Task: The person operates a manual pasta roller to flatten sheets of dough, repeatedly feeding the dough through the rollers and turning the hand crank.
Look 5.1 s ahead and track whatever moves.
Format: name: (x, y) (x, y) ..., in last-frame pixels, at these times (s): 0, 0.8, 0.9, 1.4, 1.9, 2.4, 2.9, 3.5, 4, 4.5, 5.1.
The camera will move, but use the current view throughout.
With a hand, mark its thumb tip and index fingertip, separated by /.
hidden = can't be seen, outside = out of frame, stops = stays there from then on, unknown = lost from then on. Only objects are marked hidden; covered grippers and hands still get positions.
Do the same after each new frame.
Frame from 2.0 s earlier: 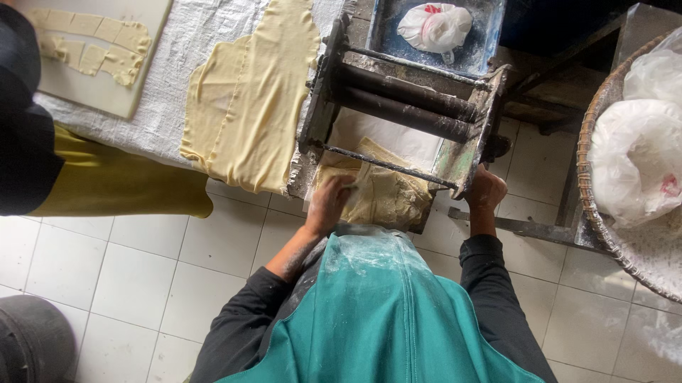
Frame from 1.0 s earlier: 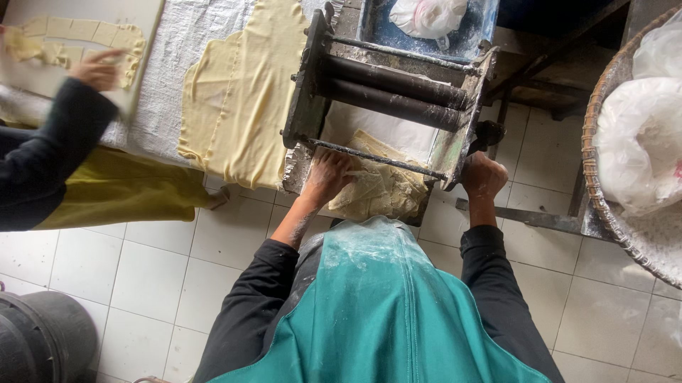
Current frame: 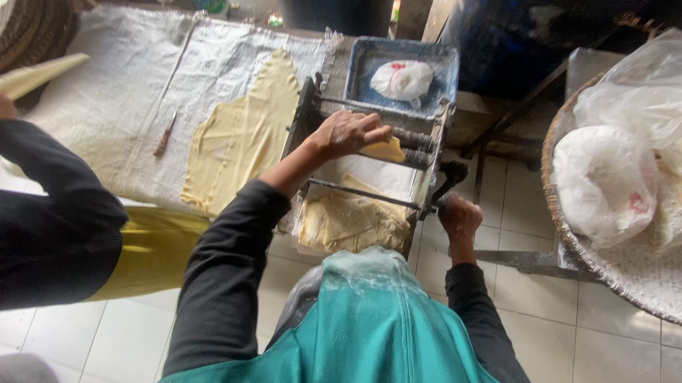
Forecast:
metal hand crank of pasta roller: (448, 183) (452, 206) (459, 205) (479, 180) (494, 148) (482, 185) (487, 208) (478, 191) (498, 155) (497, 207) (487, 211)
pale yellow dough sheet: (386, 149) (381, 124) (377, 122) (379, 129) (386, 136) (390, 144) (382, 160) (367, 182) (361, 204) (350, 208) (334, 226)
left hand: (378, 134)/(390, 130) (380, 109)/(389, 96) (369, 110)/(375, 92) (347, 154)/(367, 146) (367, 150)/(372, 143) (356, 155)/(364, 148) (352, 172)/(361, 166) (336, 201)/(343, 202) (323, 216)/(328, 218) (303, 227)/(311, 225) (292, 245)/(301, 244)
right hand: (444, 194)/(452, 207) (468, 230)/(475, 238) (482, 221)/(491, 226) (516, 169)/(531, 176) (545, 104)/(557, 123) (465, 177)/(470, 178) (506, 224)/(532, 222) (453, 258)/(463, 252) (512, 122)/(531, 118) (540, 246)/(536, 225) (457, 187)/(465, 193)

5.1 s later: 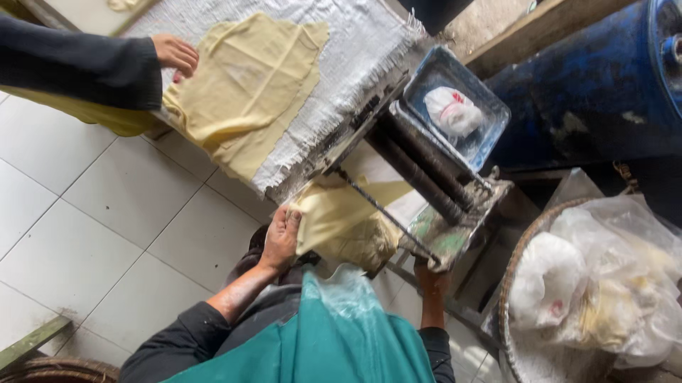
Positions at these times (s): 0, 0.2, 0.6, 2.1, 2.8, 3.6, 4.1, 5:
metal hand crank of pasta roller: (483, 276) (482, 277) (480, 279) (492, 227) (483, 225) (477, 225) (478, 221) (478, 227)
pale yellow dough sheet: (336, 209) (329, 225) (314, 224) (323, 60) stops
pale yellow dough sheet: hidden hidden hidden (368, 219) (454, 255) (495, 178) (519, 170) (469, 184)
left hand: (298, 214)/(304, 215) (284, 215)/(293, 216) (280, 213)/(289, 208) (364, 209)/(357, 181) (454, 240)/(464, 231) (505, 168)/(508, 156) (526, 151)/(526, 147) (481, 157)/(494, 176)
right hand: (453, 230)/(456, 238) (436, 245)/(440, 249) (481, 307)/(488, 302) (459, 226)/(462, 232) (455, 232)/(459, 238) (460, 236)/(460, 241) (462, 240)/(461, 243) (461, 246)/(460, 248)

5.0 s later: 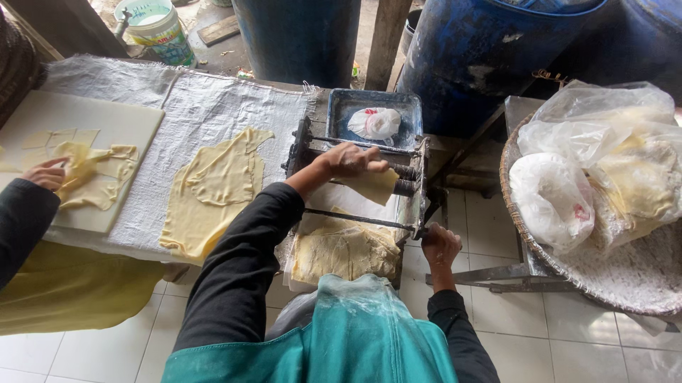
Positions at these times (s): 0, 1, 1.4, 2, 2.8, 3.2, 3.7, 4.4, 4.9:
metal hand crank of pasta roller: (433, 206) (428, 227) (446, 181) (446, 176) (443, 181) (440, 189) (434, 249) (422, 237) (432, 187)
pale yellow dough sheet: (373, 184) (366, 165) (360, 160) (357, 165) (358, 187) (361, 187) (346, 202) (333, 225) (318, 248)
left hand: (371, 159)/(387, 166) (368, 153)/(376, 139) (313, 186)/(327, 184) (322, 178)/(340, 170) (333, 194)/(342, 185) (355, 192)/(338, 182) (296, 212)/(318, 193) (314, 241)/(313, 233) (291, 261)/(290, 256)
right hand: (432, 230)/(432, 233) (442, 242)/(452, 249) (475, 149)/(489, 166) (467, 145)/(487, 164) (468, 139)/(477, 154) (447, 165)/(454, 168) (457, 295)/(455, 280) (416, 271)/(424, 265) (447, 164)/(456, 165)

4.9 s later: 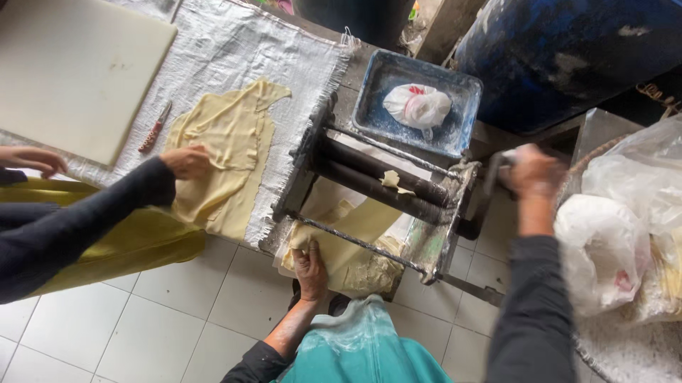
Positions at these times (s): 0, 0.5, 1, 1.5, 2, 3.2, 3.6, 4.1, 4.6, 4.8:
metal hand crank of pasta roller: (485, 191) (511, 258) (457, 241) (491, 203) (469, 215) (462, 211) (458, 215) (462, 220) (464, 214) (461, 213)
pale yellow dough sheet: (346, 236) (337, 247) (315, 251) (258, 288) (191, 185) (229, 142) stops
pale yellow dough sheet: hidden hidden hidden hidden hidden (348, 250) (335, 256) (347, 266) (345, 246) (343, 244)
left hand: (315, 244)/(314, 237) (296, 258)/(297, 252) (278, 266)/(277, 259) (233, 282)/(230, 267) (154, 181)/(137, 168) (344, 257)/(347, 241) (309, 247)/(308, 234) (343, 244)/(332, 219) (332, 261)/(331, 236) (329, 248)/(331, 233)
right hand: (511, 170)/(521, 173) (545, 280)/(558, 284) (444, 283)/(455, 275) (501, 175)/(512, 179) (448, 220)/(452, 229) (447, 228)/(448, 237) (443, 228)/(447, 239) (448, 232)/(449, 245) stops

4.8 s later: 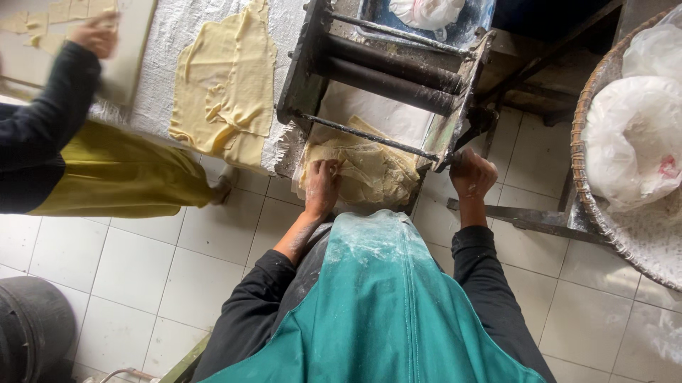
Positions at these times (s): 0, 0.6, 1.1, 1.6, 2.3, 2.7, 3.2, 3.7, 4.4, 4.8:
metal hand crank of pasta roller: (474, 126) (452, 128) (455, 130) (458, 135) (473, 155) (511, 125) (525, 105) (527, 83) (520, 69) (509, 74)
pale yellow dough sheet: (352, 173) (332, 189) (403, 131) (402, 75) (400, 66) (387, 64) (387, 64) (387, 64) (387, 64) (384, 69)
left hand: (337, 177)/(336, 161) (349, 188)/(341, 187) (424, 123)/(423, 116) (403, 59)/(406, 51) (400, 47)/(400, 30) (329, 139)/(341, 151) (343, 77)/(370, 65) (355, 93)/(377, 84) (378, 100)/(387, 99) (375, 94)/(396, 88)
right hand: (460, 149)/(463, 158) (456, 150)/(459, 155) (459, 148)/(464, 158) (465, 150)/(468, 159) (478, 183)/(490, 196) (565, 119)/(585, 136) (592, 71)/(609, 98) (576, 34)/(611, 59) (554, 22)/(574, 20) (533, 27)/(552, 25)

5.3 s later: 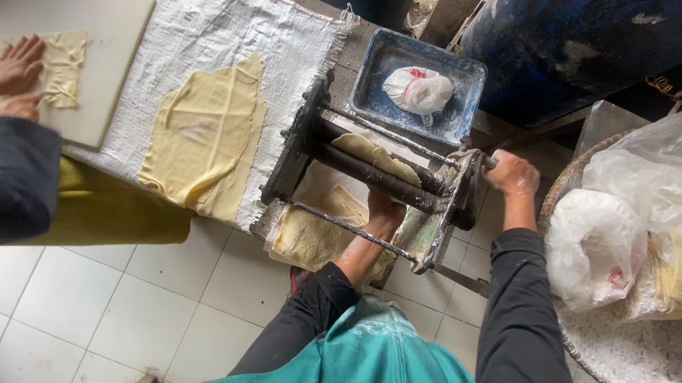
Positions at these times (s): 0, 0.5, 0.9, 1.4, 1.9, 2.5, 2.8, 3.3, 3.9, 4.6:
metal hand crank of pasta roller: (472, 191) (474, 202) (448, 249) (507, 218) (467, 207) (505, 224) (473, 183) (469, 203) (466, 208) (461, 211)
pale yellow dough sheet: (377, 159) (377, 154) (371, 178) (346, 188) (342, 197) (316, 222) (298, 261) (167, 311) (62, 276) (62, 276)
left hand: (378, 171)/(386, 169) (349, 169)/(349, 161) (353, 168)/(349, 161) (332, 185)/(339, 183) (333, 201)/(333, 197) (313, 217)/(319, 217) (307, 233)/(311, 234) (198, 201)/(206, 190) (327, 233)/(325, 215) (330, 245)/(332, 241)
right hand: (485, 164)/(491, 168) (466, 192)/(472, 197) (433, 284)/(438, 279) (573, 202)/(586, 214) (450, 211)/(453, 204) (552, 227)/(568, 230) (491, 173)/(493, 165) (435, 224)/(448, 221) (434, 228)/(442, 224) (441, 230)/(444, 235)

